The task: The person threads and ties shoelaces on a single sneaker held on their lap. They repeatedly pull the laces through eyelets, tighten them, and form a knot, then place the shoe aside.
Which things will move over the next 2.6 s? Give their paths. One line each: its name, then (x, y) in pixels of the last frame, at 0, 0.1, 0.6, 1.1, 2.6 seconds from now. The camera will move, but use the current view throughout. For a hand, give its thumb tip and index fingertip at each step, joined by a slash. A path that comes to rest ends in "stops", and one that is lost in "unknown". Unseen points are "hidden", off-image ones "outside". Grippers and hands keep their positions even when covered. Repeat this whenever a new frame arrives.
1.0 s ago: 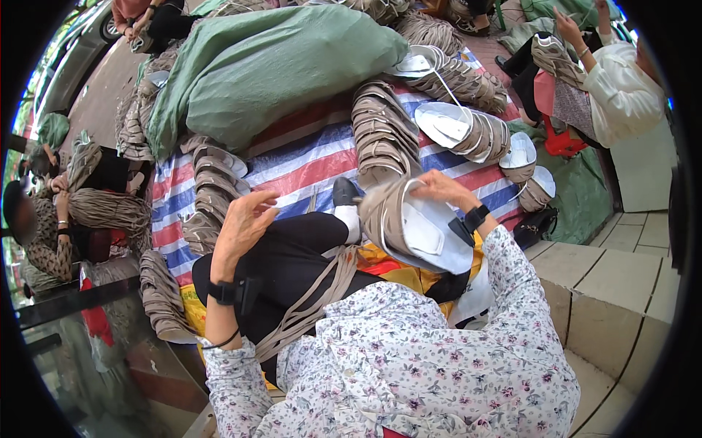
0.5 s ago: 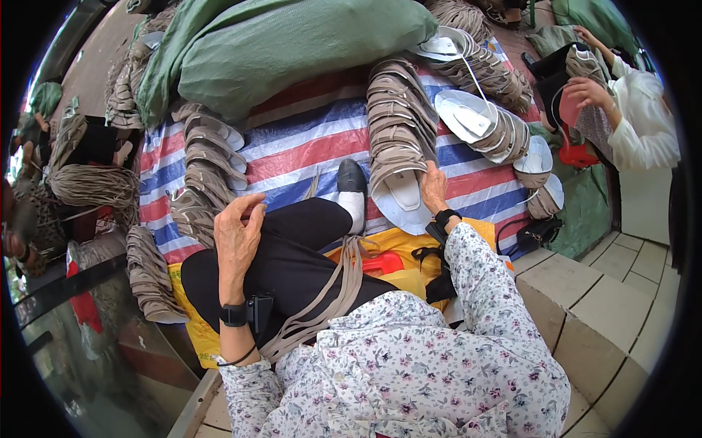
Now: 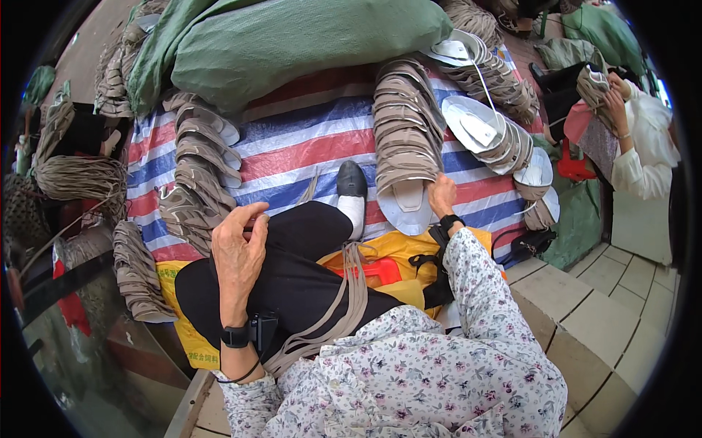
nested stack of taupe shoe uppers with white lining: (408, 192) (411, 189) (422, 181) stops
single taupe sneaker upper: (146, 296) (146, 296) (146, 296) (146, 296) (169, 282)
left hand: (261, 216)/(262, 206) (262, 216)/(263, 206) (264, 216)/(265, 207) (127, 259)/(128, 246) (145, 300)/(145, 296)
right hand: (431, 183)/(435, 181) (435, 182)/(440, 178) (442, 174)/(448, 165) (450, 189)/(456, 174) (423, 158)/(422, 159)

